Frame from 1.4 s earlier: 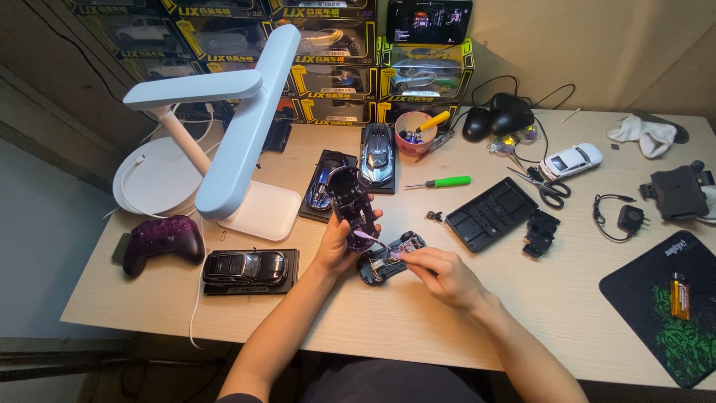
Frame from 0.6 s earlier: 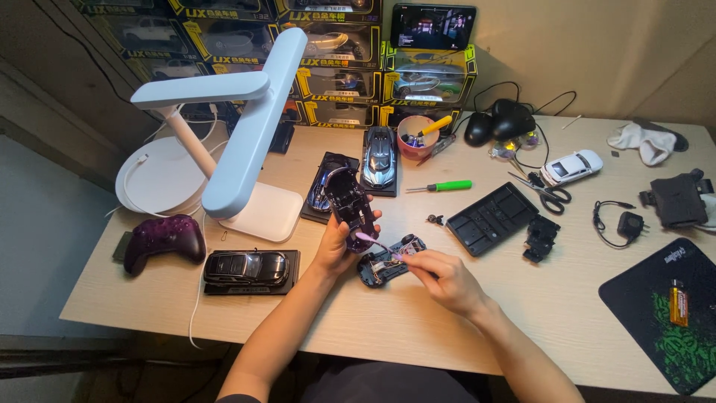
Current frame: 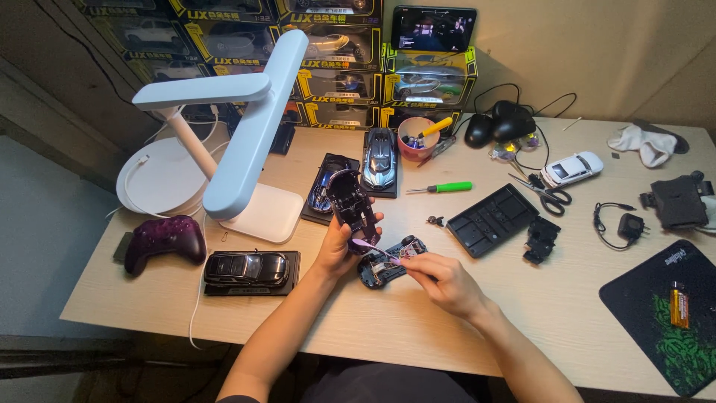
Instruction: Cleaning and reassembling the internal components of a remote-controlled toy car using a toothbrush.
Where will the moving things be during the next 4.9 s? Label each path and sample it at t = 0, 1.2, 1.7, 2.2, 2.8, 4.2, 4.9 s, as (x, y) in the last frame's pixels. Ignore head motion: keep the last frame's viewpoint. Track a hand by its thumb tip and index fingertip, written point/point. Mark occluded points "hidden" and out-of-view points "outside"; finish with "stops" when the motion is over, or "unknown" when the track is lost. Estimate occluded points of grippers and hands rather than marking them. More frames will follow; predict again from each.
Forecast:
right hand: (407, 270)/(398, 266) (411, 265)/(401, 261) (411, 269)/(402, 265) (415, 263)/(407, 258) stops

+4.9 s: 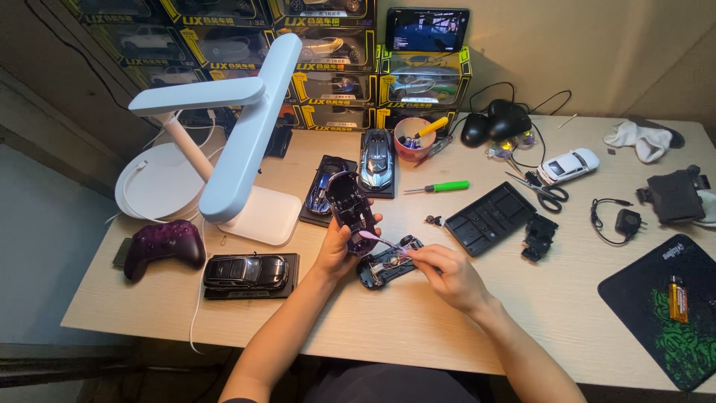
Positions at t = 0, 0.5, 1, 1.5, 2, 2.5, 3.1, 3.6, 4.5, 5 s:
left hand: (349, 226)/(358, 200) (350, 229)/(361, 202) (352, 230)/(363, 205) (349, 227)/(360, 199) (348, 227)/(360, 200) (361, 235)/(362, 204) stops

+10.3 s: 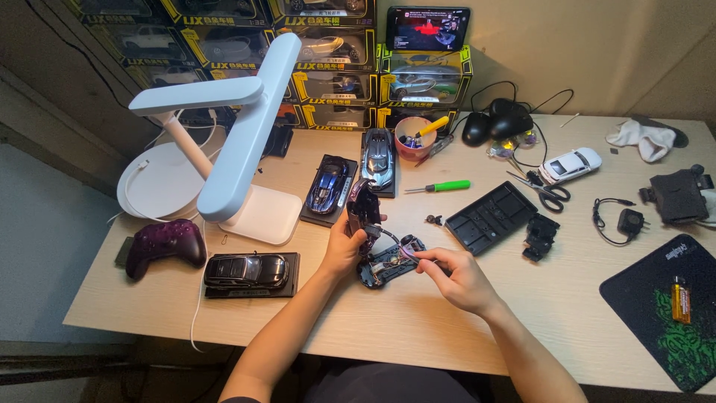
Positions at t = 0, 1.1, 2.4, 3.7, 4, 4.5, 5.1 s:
purple toothbrush: (406, 252) (403, 257) (420, 233) (399, 262) stops
left hand: (365, 233)/(367, 206) (363, 232)/(366, 204) (333, 209)/(368, 201) (347, 220)/(367, 207) stops
right hand: (423, 262)/(412, 257) (421, 267)/(411, 264) (437, 253)/(427, 243) (416, 270)/(408, 268) stops

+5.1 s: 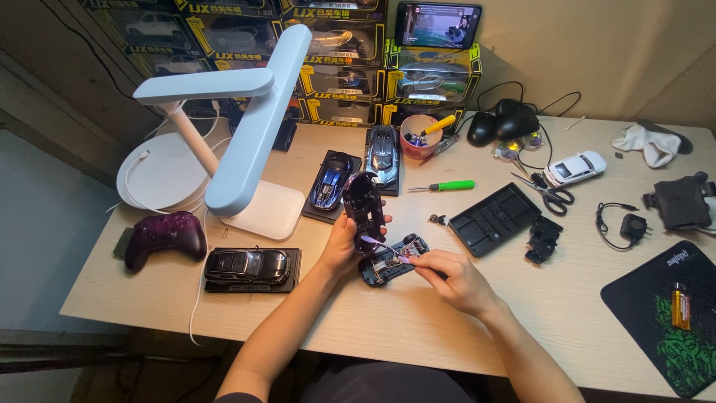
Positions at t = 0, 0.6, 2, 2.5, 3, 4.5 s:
purple toy car body shell: (365, 212) (366, 201) (382, 220) (375, 221) stops
purple toothbrush: (401, 256) (454, 213) (587, 217) (585, 212) (593, 217) (579, 166)
black plastic car interior piece: (544, 240) (544, 240) (546, 237) (552, 230) (555, 233) (507, 183)
left hand: (353, 222)/(371, 208) (381, 223)/(368, 185) (405, 246)/(403, 213) unknown
right hand: (417, 267)/(409, 262) (466, 238)/(461, 227) (536, 237)/(573, 244) (536, 237)/(569, 241) (540, 240)/(572, 243) (486, 206)/(531, 178)

